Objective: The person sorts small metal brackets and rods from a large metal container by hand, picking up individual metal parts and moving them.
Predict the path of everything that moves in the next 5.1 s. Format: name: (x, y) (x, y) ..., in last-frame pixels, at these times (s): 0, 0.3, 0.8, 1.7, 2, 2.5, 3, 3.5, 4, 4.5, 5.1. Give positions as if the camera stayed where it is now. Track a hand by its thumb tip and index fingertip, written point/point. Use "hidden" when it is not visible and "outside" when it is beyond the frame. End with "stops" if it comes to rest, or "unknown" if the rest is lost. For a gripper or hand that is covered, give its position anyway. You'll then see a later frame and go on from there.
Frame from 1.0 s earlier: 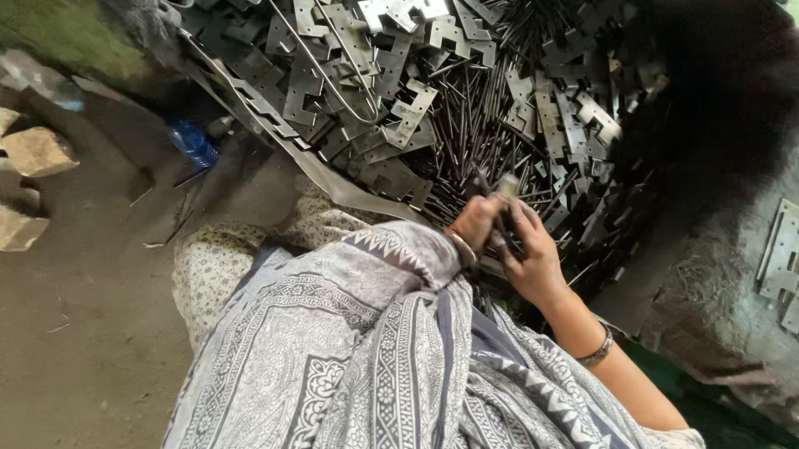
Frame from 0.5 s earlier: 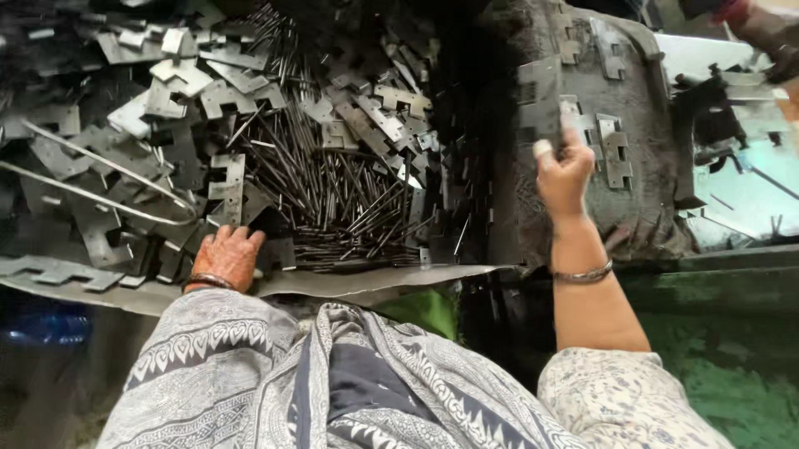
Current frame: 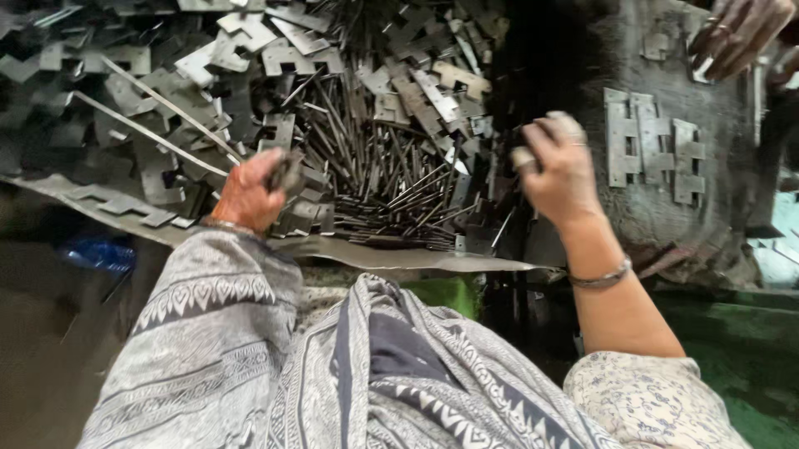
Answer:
notched steel hinge leaf: (285, 168) (309, 108) (332, 134) (463, 162) (452, 162) (423, 169) (769, 128) (740, 156) (712, 183) stops
notched steel hinge leaf: hidden hidden hidden (382, 141) (335, 176) (406, 174) (749, 125) (722, 155) (696, 183) stops
thin steel rod: hidden (480, 201) (502, 150) hidden hidden hidden hidden hidden hidden hidden hidden
shiny notched hinge leaf: hidden hidden hidden hidden hidden hidden hidden (226, 151) (309, 156) (411, 204) (307, 181)
dark notched hinge leaf: hidden hidden hidden hidden hidden hidden hidden hidden hidden (464, 203) (467, 168)
left hand: (289, 178)/(291, 172) (249, 162)/(229, 109) (319, 150)/(341, 133) (384, 140)/(373, 136) (335, 166)/(347, 163) (427, 197)/(418, 171) (294, 223)/(294, 201) (212, 157)/(196, 141) (323, 159)/(315, 140) (389, 214)/(390, 210) (318, 173)/(322, 169)
right hand: (519, 155)/(531, 130) (476, 205)/(499, 177) (505, 182)/(511, 173) (491, 200)/(475, 174) (471, 195)/(468, 166) (436, 207)/(431, 169) (746, 162)/(788, 132) (716, 146)/(717, 137) (501, 191)/(491, 191) (478, 214)/(472, 184) (475, 194)/(471, 177)

